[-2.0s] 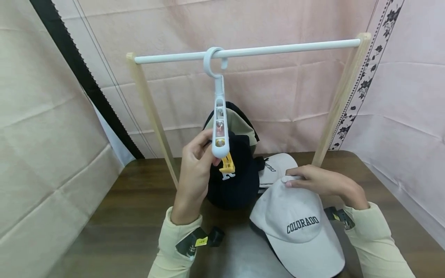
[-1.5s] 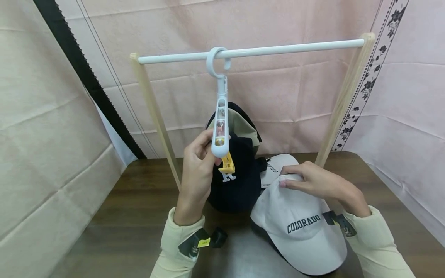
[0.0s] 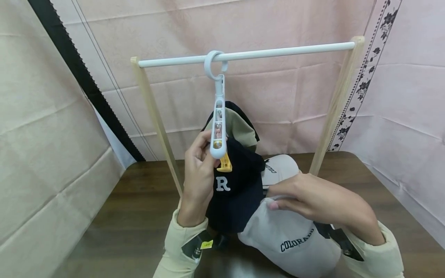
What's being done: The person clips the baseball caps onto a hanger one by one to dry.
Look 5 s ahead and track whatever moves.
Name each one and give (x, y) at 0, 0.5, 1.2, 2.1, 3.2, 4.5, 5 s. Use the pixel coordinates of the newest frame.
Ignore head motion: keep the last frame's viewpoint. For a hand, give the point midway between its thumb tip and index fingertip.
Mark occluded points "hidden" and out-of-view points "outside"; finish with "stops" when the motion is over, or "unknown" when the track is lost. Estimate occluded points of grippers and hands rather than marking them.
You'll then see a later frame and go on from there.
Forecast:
white Colorado cap: (290, 238) (291, 242) (278, 242) hidden (248, 201) (241, 199) (239, 200)
navy cap with letter R: (234, 187) (234, 187) (239, 173) (239, 146) (243, 142) stops
right hand: (275, 208) (283, 213) (276, 208) unknown

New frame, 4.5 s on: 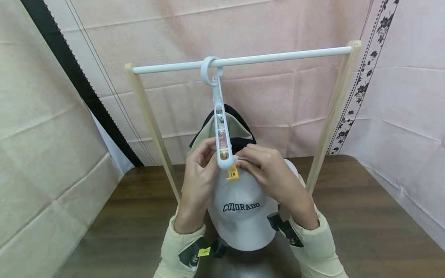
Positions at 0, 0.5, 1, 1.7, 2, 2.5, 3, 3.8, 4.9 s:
white Colorado cap: (241, 205) (239, 205) (236, 205) (232, 207) (231, 209) (237, 205) (230, 206) stops
white Colorado cap: (291, 168) (291, 168) (291, 168) (291, 168) (291, 168) (291, 168) (291, 168) (277, 175) (279, 177)
navy cap with letter R: (241, 144) (242, 143) (242, 143) (213, 147) (212, 147) (242, 146) (235, 148) stops
beige cap: (237, 128) (236, 128) (207, 128) (203, 136) (203, 136) (206, 136) (234, 130) stops
navy cap with letter R: (232, 110) (231, 111) (231, 117) (232, 122) (232, 122) (231, 117) (230, 113) stops
left hand: (224, 144) (223, 144) (214, 143) (228, 165) (238, 172) (238, 176) (225, 178) stops
right hand: (232, 164) (233, 163) (235, 160) (242, 161) (241, 162) (247, 156) (264, 149) (260, 184) (263, 180)

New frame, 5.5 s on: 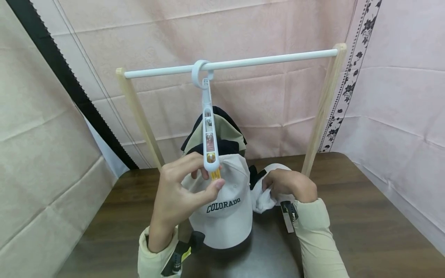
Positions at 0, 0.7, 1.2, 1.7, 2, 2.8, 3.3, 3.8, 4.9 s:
white Colorado cap: (224, 203) (220, 203) (221, 203) (221, 204) (220, 203) (221, 204) (219, 203) (219, 201) (215, 202)
white Colorado cap: (270, 188) (272, 197) (272, 198) (272, 199) (272, 198) (280, 215) (269, 216) (274, 221) (256, 234)
right hand: (268, 194) (246, 210) (245, 207) (241, 205) (243, 200) (257, 195) (263, 183) (250, 200) (249, 197)

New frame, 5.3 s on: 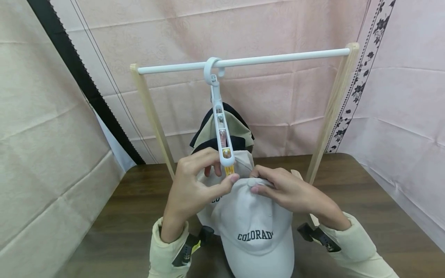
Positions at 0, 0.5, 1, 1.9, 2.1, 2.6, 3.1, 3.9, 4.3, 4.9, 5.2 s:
white Colorado cap: (216, 201) (215, 202) (215, 202) (208, 210) (209, 210) (208, 212) (207, 211) (209, 210) stops
white Colorado cap: (255, 228) (261, 225) (260, 219) (251, 217) (252, 215) (253, 217) (249, 216) stops
left hand: (231, 173) (230, 172) (229, 172) (228, 175) (228, 173) (227, 164) (228, 164) (229, 166) (227, 167) (231, 169) (233, 171)
right hand: (250, 188) (245, 187) (241, 185) (240, 181) (240, 180) (240, 183) (239, 182) (238, 179) (237, 177) (240, 178) (241, 179)

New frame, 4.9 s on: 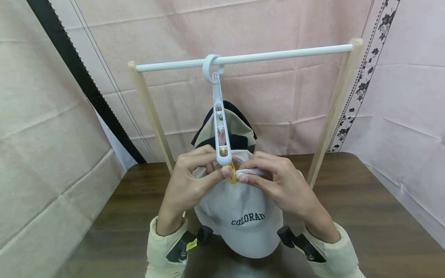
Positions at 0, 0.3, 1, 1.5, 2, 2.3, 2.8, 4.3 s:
light blue clip hanger: (220, 115) (219, 115) (220, 115) (220, 110) (219, 109) (219, 107) (225, 107) (237, 104)
white Colorado cap: (207, 208) (208, 207) (210, 213) (216, 193) (225, 189) (237, 184) (255, 181) (283, 162)
white Colorado cap: (247, 214) (246, 214) (250, 216) (257, 216) (269, 212) (282, 203) (299, 189) (300, 129)
navy cap with letter R: (238, 142) (237, 141) (211, 145) (217, 145) (216, 158) (219, 163) (229, 168) (258, 160)
beige cap: (236, 124) (235, 124) (206, 132) (207, 132) (211, 131) (211, 137) (211, 147) (233, 162)
navy cap with letter R: (230, 107) (229, 107) (201, 121) (196, 125) (193, 125) (192, 126) (191, 136) (214, 180)
left hand: (229, 168) (232, 171) (240, 171) (222, 154) (201, 139) (193, 137) (188, 134) (206, 148)
right hand: (238, 178) (239, 179) (238, 181) (250, 181) (268, 176) (281, 166) (301, 142) (288, 137)

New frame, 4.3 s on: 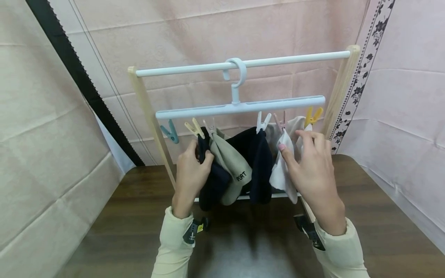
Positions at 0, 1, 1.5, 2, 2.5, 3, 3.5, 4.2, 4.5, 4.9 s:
light blue clip hanger: (236, 107) (248, 106) (265, 104) (269, 105) (275, 105) (278, 110) (279, 112) stops
white Colorado cap: (281, 164) (283, 131) (295, 125) (295, 120) (297, 120) (263, 119) (261, 122) (261, 124) (261, 124) (258, 122)
white Colorado cap: (298, 131) (300, 122) (309, 131) (309, 130) (307, 122) (295, 112) (287, 110) (291, 114) (291, 113) (264, 107)
navy cap with letter R: (257, 162) (264, 146) (275, 129) (285, 130) (288, 128) (291, 124) (291, 125) (293, 128) (295, 127) (267, 129)
beige cap: (232, 164) (251, 159) (269, 150) (269, 146) (278, 144) (288, 140) (292, 139) (266, 143) (267, 142) (262, 142)
navy cap with letter R: (213, 181) (237, 185) (253, 183) (255, 183) (267, 186) (281, 185) (284, 185) (286, 187) (282, 190) (277, 190)
left hand: (205, 151) (223, 154) (240, 157) (232, 154) (240, 153) (253, 161) (257, 163) (259, 167) (253, 163) (237, 156)
right hand: (286, 140) (281, 135) (262, 145) (261, 149) (275, 147) (287, 143) (297, 140) (278, 155) (279, 155) (281, 158)

